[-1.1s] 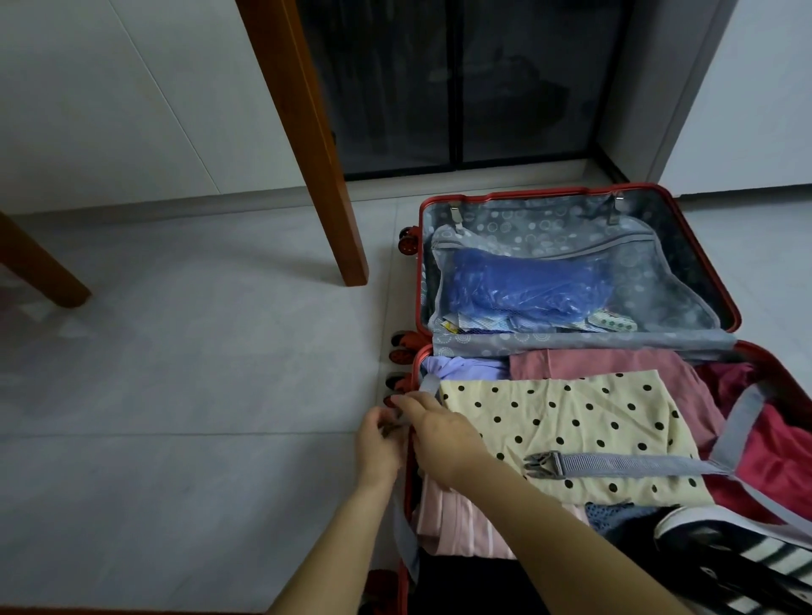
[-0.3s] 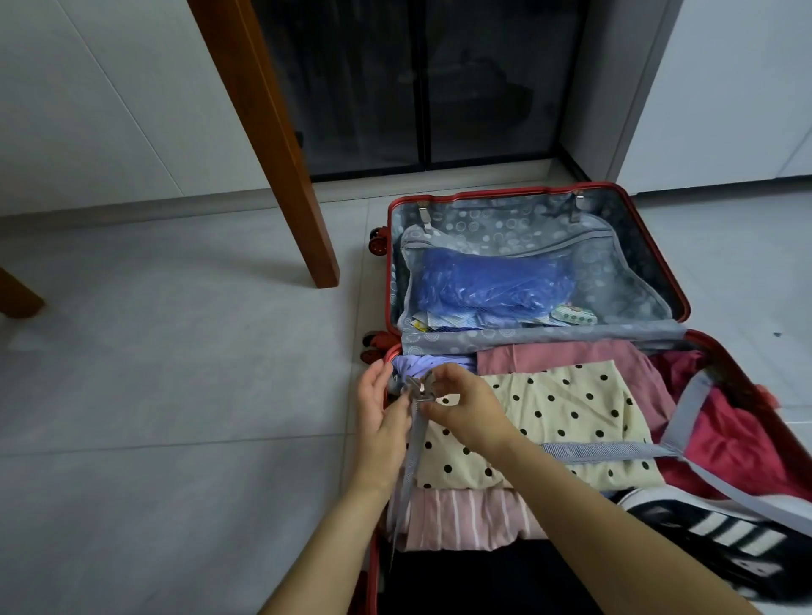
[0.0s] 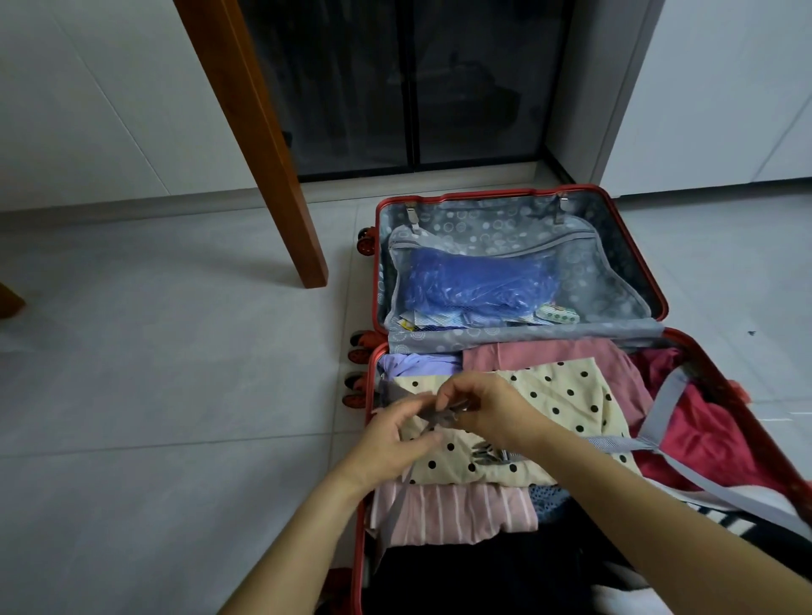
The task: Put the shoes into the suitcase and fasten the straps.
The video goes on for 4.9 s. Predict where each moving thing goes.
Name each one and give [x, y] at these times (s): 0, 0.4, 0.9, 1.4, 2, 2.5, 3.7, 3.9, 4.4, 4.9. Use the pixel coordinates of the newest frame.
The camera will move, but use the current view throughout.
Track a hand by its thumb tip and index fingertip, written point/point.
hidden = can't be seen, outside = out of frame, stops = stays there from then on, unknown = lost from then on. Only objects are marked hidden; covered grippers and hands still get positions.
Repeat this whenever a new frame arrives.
gray strap with pronged buckle: [434, 416] [442, 414] [464, 422] [462, 420] [469, 423] [481, 444] [412, 430] stops
gray strap with socket buckle: [603, 444] [603, 444] [560, 411] [538, 404] [527, 421] [621, 445] [672, 400] stops
left hand: [448, 434]/[449, 398] [466, 433]/[468, 408] [489, 435]/[478, 408] [486, 437]/[482, 405] [503, 428]/[501, 400] [507, 460]/[504, 430] unknown
right hand: [440, 420]/[437, 409] [485, 411]/[476, 396] [545, 425]/[542, 402] [529, 422]/[524, 396] [514, 419]/[521, 420] [510, 437]/[505, 444] unknown

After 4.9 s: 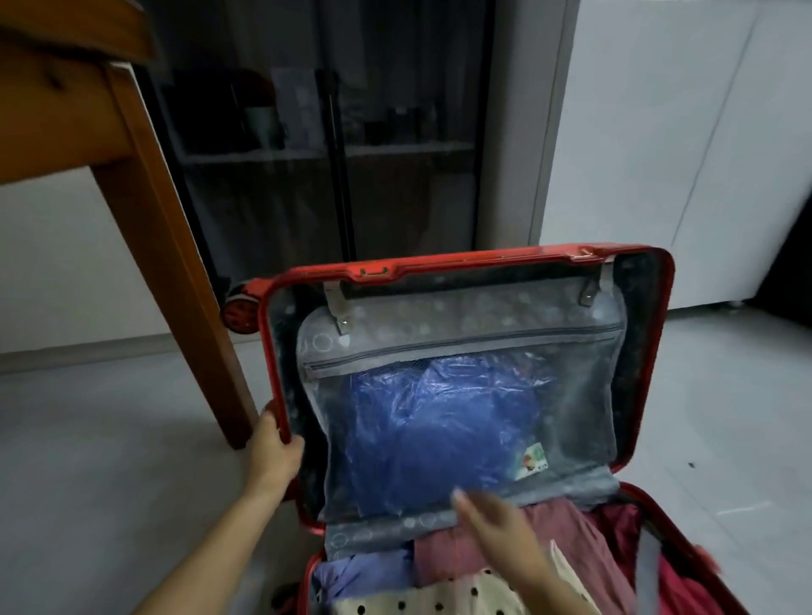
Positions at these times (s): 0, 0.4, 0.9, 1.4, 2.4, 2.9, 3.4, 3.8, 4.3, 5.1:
red hard-shell suitcase: hidden [455, 435] [453, 424] [473, 443] outside outside outside outside outside outside

